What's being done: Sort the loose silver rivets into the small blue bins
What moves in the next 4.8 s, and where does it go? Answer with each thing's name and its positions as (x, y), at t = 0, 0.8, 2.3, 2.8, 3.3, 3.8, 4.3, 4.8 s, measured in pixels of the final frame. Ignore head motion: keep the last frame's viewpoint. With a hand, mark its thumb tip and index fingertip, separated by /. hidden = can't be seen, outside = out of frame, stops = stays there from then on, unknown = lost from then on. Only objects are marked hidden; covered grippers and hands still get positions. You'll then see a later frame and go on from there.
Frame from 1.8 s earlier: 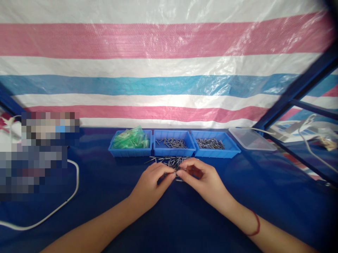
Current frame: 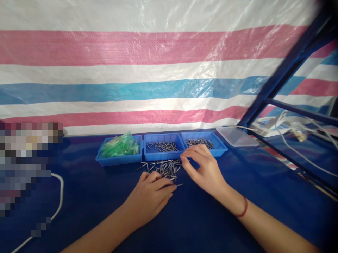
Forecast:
silver rivet: (176, 186) (166, 174) hidden hidden hidden hidden hidden hidden
silver rivet: hidden hidden hidden hidden hidden (162, 175) (169, 175) (166, 173)
left hand: (170, 194)/(179, 190) (162, 179)/(163, 172) (159, 183)/(161, 170) (157, 177)/(160, 177) (158, 177)/(160, 177) (158, 176)/(160, 177) (160, 175)/(162, 177) (161, 175)/(161, 171)
right hand: (184, 159)/(181, 161) (169, 175)/(170, 182) (194, 144)/(193, 143) (172, 177)/(173, 182) (171, 178)/(172, 184) (171, 180)/(171, 185) (170, 178)/(170, 182) (170, 177)/(169, 183)

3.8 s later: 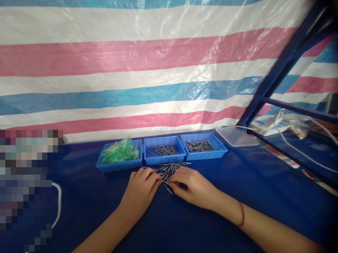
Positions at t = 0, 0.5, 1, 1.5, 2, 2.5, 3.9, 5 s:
silver rivet: (163, 181) (170, 180) (167, 179) (167, 178) (167, 180) hidden hidden hidden
left hand: (159, 182)/(161, 182) (161, 180)/(163, 182) (161, 181)/(162, 176) (163, 182)/(164, 181) (163, 184)/(166, 185) (156, 183)/(159, 180) (164, 182)/(166, 183) (160, 182)/(162, 173)
right hand: (172, 185)/(173, 191) (171, 183)/(171, 187) (171, 182)/(170, 189) (170, 184)/(168, 188) (171, 181)/(171, 185) (202, 141)/(200, 137) (170, 187)/(167, 191) (192, 156)/(191, 159)

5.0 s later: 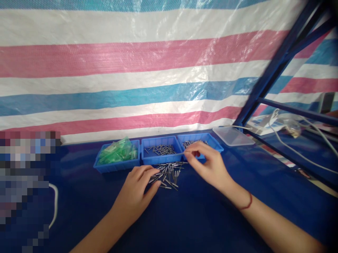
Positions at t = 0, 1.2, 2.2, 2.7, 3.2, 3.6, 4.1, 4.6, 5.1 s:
silver rivet: hidden (162, 181) (163, 179) (170, 169) hidden hidden hidden hidden hidden
silver rivet: hidden hidden hidden hidden hidden hidden (154, 169) (163, 181) (163, 178)
left hand: (157, 181)/(159, 172) (159, 181)/(161, 180) (157, 180)/(161, 179) (158, 183)/(162, 180) (153, 182)/(154, 182) (150, 178)/(154, 178) (150, 173)/(154, 169) (160, 181)/(162, 179) (159, 179)/(161, 178)
right hand: (188, 155)/(187, 157) (163, 190)/(160, 195) (167, 181)/(168, 183) (174, 171)/(172, 174) (191, 147)/(190, 142) (173, 171)/(170, 172) (168, 182)/(163, 175) (165, 184)/(167, 192) (167, 182)/(167, 186)

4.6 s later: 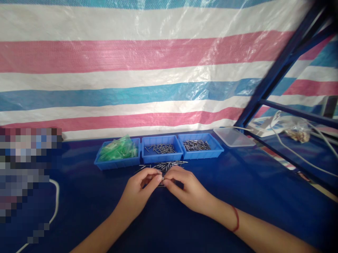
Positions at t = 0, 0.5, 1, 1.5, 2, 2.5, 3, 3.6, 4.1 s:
silver rivet: (163, 179) (163, 176) (173, 167) hidden hidden hidden hidden hidden hidden
left hand: (160, 178)/(162, 177) (159, 177)/(161, 176) (159, 179)/(162, 175) (149, 179)/(152, 180) (147, 176)/(146, 172) (144, 175)/(149, 174) (160, 183)/(161, 182) (165, 186)/(165, 191) (160, 181)/(160, 181)
right hand: (165, 182)/(166, 190) (167, 180)/(167, 184) (178, 168)/(176, 172) (186, 152)/(186, 144) (176, 168)/(173, 161) (170, 180)/(164, 176) (166, 184)/(165, 188) (167, 181)/(167, 184) (168, 180)/(165, 183)

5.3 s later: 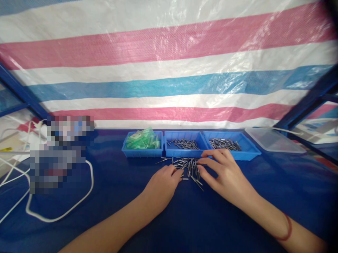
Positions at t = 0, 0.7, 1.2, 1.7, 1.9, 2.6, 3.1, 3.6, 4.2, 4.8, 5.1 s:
silver rivet: hidden hidden hidden hidden hidden hidden hidden (189, 171) (191, 173) (188, 171) (204, 149)
left hand: (179, 180)/(184, 173) (184, 172)/(186, 165) (186, 171)/(187, 172) (184, 172)/(186, 172) (183, 171)/(186, 172) (179, 175)/(177, 161) (179, 172)/(181, 173) (186, 173)/(187, 174) (191, 179)/(193, 180) (187, 174)/(186, 174) (183, 174)/(183, 166)
right hand: (200, 168)/(197, 164) (191, 180)/(188, 185) (193, 176)/(189, 179) (194, 175)/(193, 177) (196, 172)/(195, 175) (215, 151)/(212, 152) (195, 181)/(192, 174) (193, 174)/(190, 175) (194, 173)/(193, 176) (195, 173)/(193, 176) (210, 155)/(208, 158)

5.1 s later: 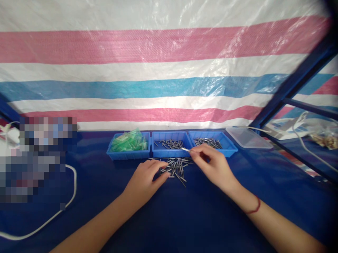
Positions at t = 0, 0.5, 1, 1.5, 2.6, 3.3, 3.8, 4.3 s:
left hand: (168, 175)/(168, 167) (165, 175)/(164, 177) (169, 173)/(169, 170) (171, 172)/(170, 173) (164, 172)/(160, 159) (163, 174)/(162, 162) (168, 176)/(169, 166) (164, 168)/(169, 166)
right hand: (192, 154)/(191, 157) (191, 156)/(189, 158) (177, 177)/(177, 183) (175, 176)/(175, 182) (211, 137)/(209, 136) (188, 173)/(187, 161) (181, 178)/(174, 171) (183, 173)/(179, 174)

